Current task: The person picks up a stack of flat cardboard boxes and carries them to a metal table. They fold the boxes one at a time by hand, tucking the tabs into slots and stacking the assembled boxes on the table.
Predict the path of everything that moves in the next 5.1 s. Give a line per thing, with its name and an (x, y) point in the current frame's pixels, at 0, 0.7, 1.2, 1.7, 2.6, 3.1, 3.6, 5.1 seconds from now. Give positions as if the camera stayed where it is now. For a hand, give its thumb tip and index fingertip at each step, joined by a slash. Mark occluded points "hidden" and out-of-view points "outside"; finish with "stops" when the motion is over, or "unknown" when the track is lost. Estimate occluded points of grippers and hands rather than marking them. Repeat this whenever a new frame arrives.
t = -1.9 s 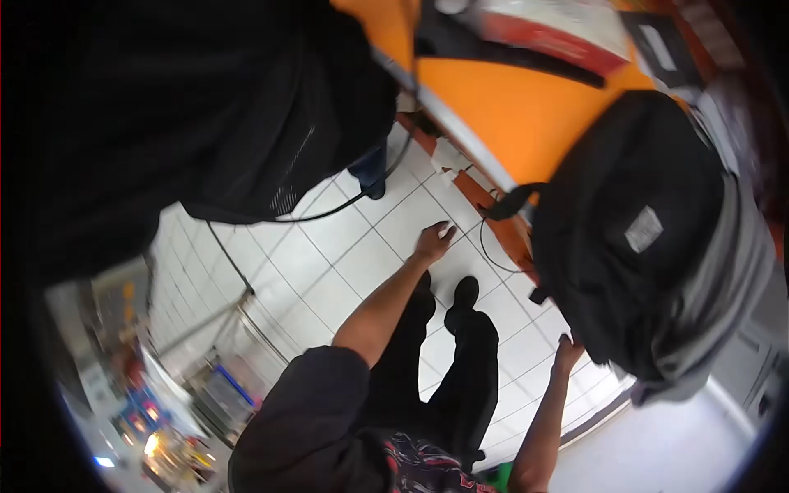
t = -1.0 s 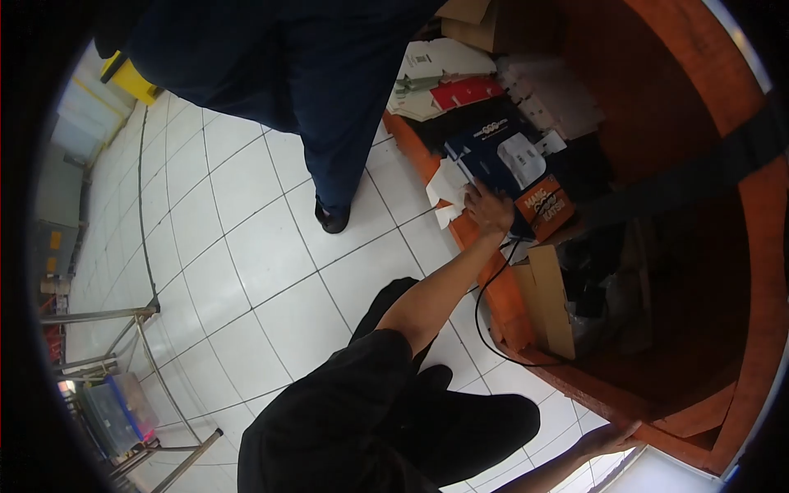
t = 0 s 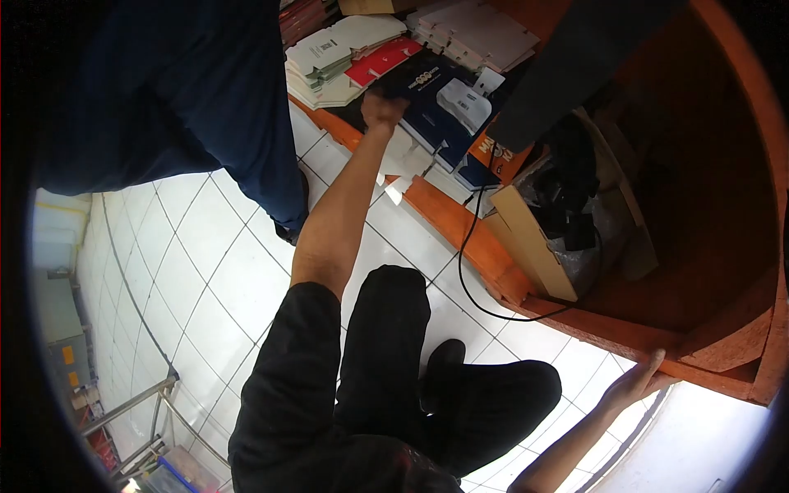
stack of flat blue and orange cardboard boxes: (454, 121) (458, 116) (413, 94) (382, 208) hidden hidden hidden hidden
left hand: (400, 97)/(387, 86) (423, 97)/(410, 88) (392, 74)/(380, 66) (325, 241)/(300, 220) unknown
right hand: (658, 349)/(690, 360) (658, 346)/(688, 355) (652, 343)/(682, 353) (499, 307)/(474, 300) unknown

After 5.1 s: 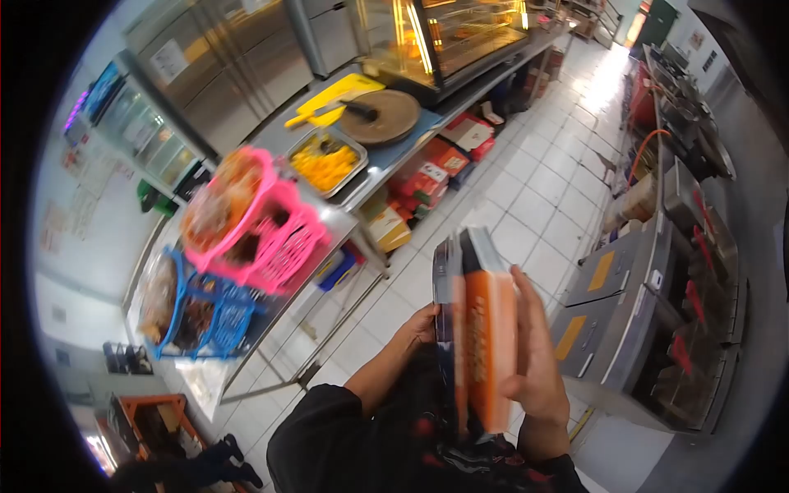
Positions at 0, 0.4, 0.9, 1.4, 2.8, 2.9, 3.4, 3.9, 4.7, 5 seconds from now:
stack of flat blue and orange cardboard boxes: (473, 333) (556, 238) (572, 151) (610, 79) (611, 50) (610, 49) (602, 38) (595, 35) (578, 20) (578, 14)
left hand: (437, 306)/(461, 302) (537, 186)/(539, 195) (574, 103)/(567, 107) (556, 44)/(571, 50) (610, 36)/(615, 41) (611, 36)/(617, 41) (602, 24)/(604, 28) (592, 16)/(595, 19) (578, 6)/(578, 9) outside/(576, 1)
right hand: (500, 391)/(514, 274) (622, 184)/(622, 179) (625, 124)/(621, 125) (637, 69)/(647, 69) (618, 15)/(627, 18) (619, 16)/(626, 21) (612, 9)/(613, 12) (615, 12)/(608, 14) (594, 11)/(594, 13) (592, 8)/(591, 9)

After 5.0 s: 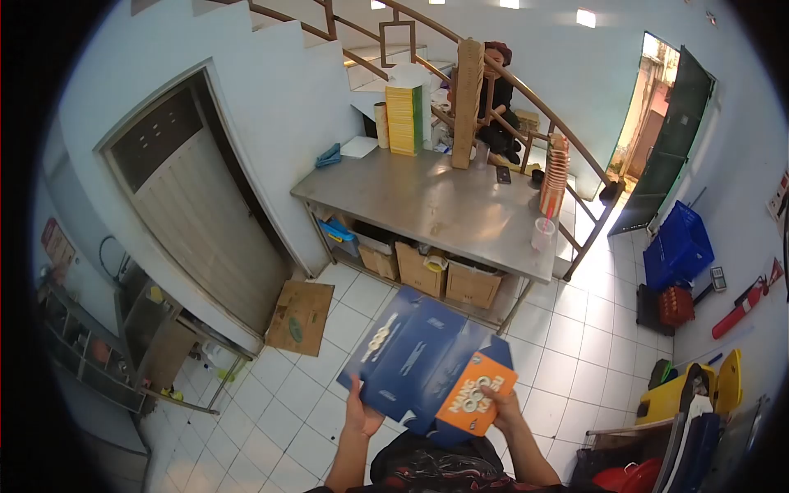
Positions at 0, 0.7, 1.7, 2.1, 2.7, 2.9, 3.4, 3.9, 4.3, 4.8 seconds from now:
stack of flat blue and orange cardboard boxes: (427, 367) (433, 240) (391, 190) (393, 197) (384, 177) stops
flat cardboard box with white inside: hidden hidden hidden hidden (394, 199) (391, 189) (398, 172) (403, 192) (399, 203) (393, 155)
left hand: (351, 374)/(382, 370) (405, 241)/(396, 239) (367, 189)/(372, 187) (375, 205)/(373, 194) (372, 183)/(376, 186) (370, 173)/(378, 183) (379, 170)/(382, 176) (387, 187)/(393, 188) (386, 180)/(399, 181) (383, 167)/(391, 167)
right hand: (481, 388)/(481, 378) (470, 244)/(468, 246) (423, 233)/(420, 222) (397, 222)/(426, 226) (404, 215)/(423, 218) (395, 207)/(409, 212) (396, 174)/(410, 183) (405, 197)/(418, 205) (416, 238)/(420, 233) (367, 150)/(393, 151)

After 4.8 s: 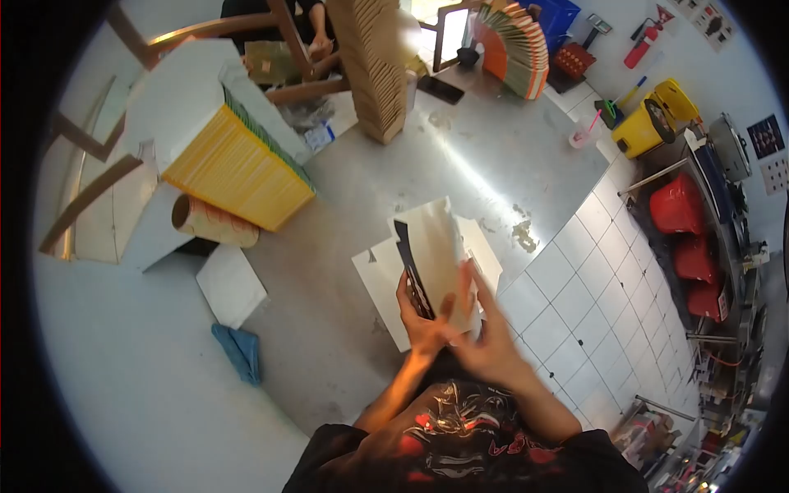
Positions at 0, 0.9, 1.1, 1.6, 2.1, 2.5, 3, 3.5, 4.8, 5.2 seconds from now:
stack of flat blue and orange cardboard boxes: (392, 281) (420, 278) (421, 275) (428, 274) (422, 280) (422, 282) (328, 334) stops
flat cardboard box with white inside: (434, 261) (424, 277) (423, 275) (427, 274) (422, 280) (427, 281) (426, 277) (438, 292) (455, 288) (422, 291)
left hand: (440, 292)/(414, 269) (393, 303)/(370, 294) (392, 302)/(368, 293) (392, 298)/(377, 290) (391, 304)/(368, 296) (391, 303)/(367, 293) (377, 302)/(359, 293) (398, 313)/(392, 305) (401, 301)/(397, 288) (410, 304)/(410, 295)
right hand: (443, 332)/(471, 265) (468, 266)/(486, 245) (469, 266)/(486, 245) (467, 266)/(490, 235) (469, 266)/(486, 237) (469, 268)/(492, 230) (484, 270)/(483, 252) (485, 274)/(483, 270) (515, 293)/(491, 272) (388, 341)/(389, 283)

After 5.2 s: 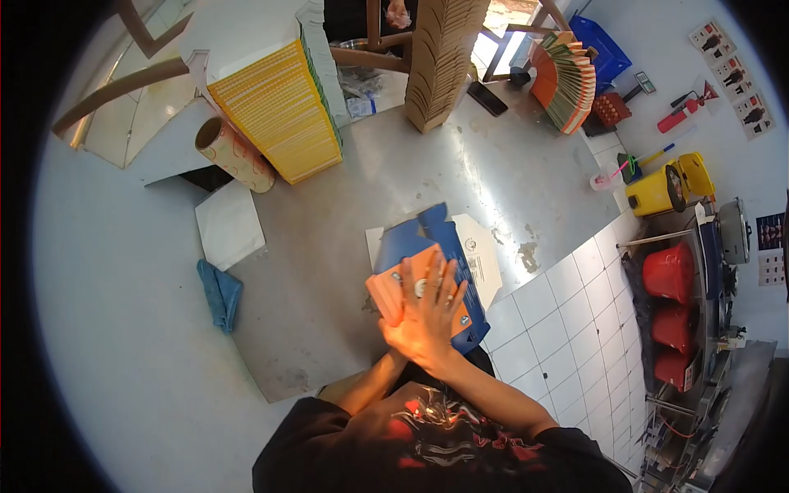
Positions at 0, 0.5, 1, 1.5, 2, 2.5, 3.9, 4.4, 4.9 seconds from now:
flat cardboard box with white inside: (432, 277) (463, 278) (482, 261) (512, 295) (516, 292) (502, 290) (431, 275) (425, 259) (413, 225)
left hand: (413, 288)/(413, 280) (397, 268)/(402, 263) (428, 263)/(437, 259) (471, 281)/(468, 270) (462, 275)/(458, 277) (452, 269)/(453, 264) (394, 267)/(393, 264) (385, 257)/(387, 256) (340, 255)/(349, 235)
right hand: (388, 317)/(411, 258) (537, 281)/(535, 260) (551, 267)/(572, 239) (480, 241)/(475, 200) (469, 242)/(465, 231) (488, 250)/(490, 246) (473, 312)/(474, 304) (473, 289)/(463, 280) (510, 294)/(503, 282)

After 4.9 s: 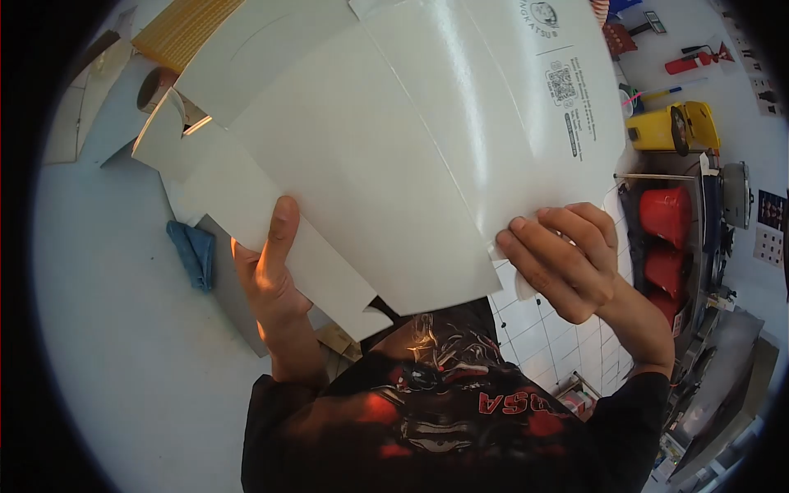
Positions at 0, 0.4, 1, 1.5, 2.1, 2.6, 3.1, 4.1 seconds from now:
flat cardboard box with white inside: (382, 154) (427, 157) (434, 189) stops
left hand: (283, 208)/(296, 176) (366, 170)/(364, 165) (392, 182)/(383, 183) (393, 181)/(391, 182) (394, 186)/(391, 189) (395, 188)/(390, 186) (393, 189)/(392, 191) (386, 191)/(381, 191)
right hand: (521, 247)/(513, 233) (503, 228)/(495, 222) (444, 248)/(433, 218) (426, 245)/(417, 230) (420, 247)/(404, 221) (382, 255)/(379, 241) (387, 241)/(385, 230) (496, 198)/(509, 204)

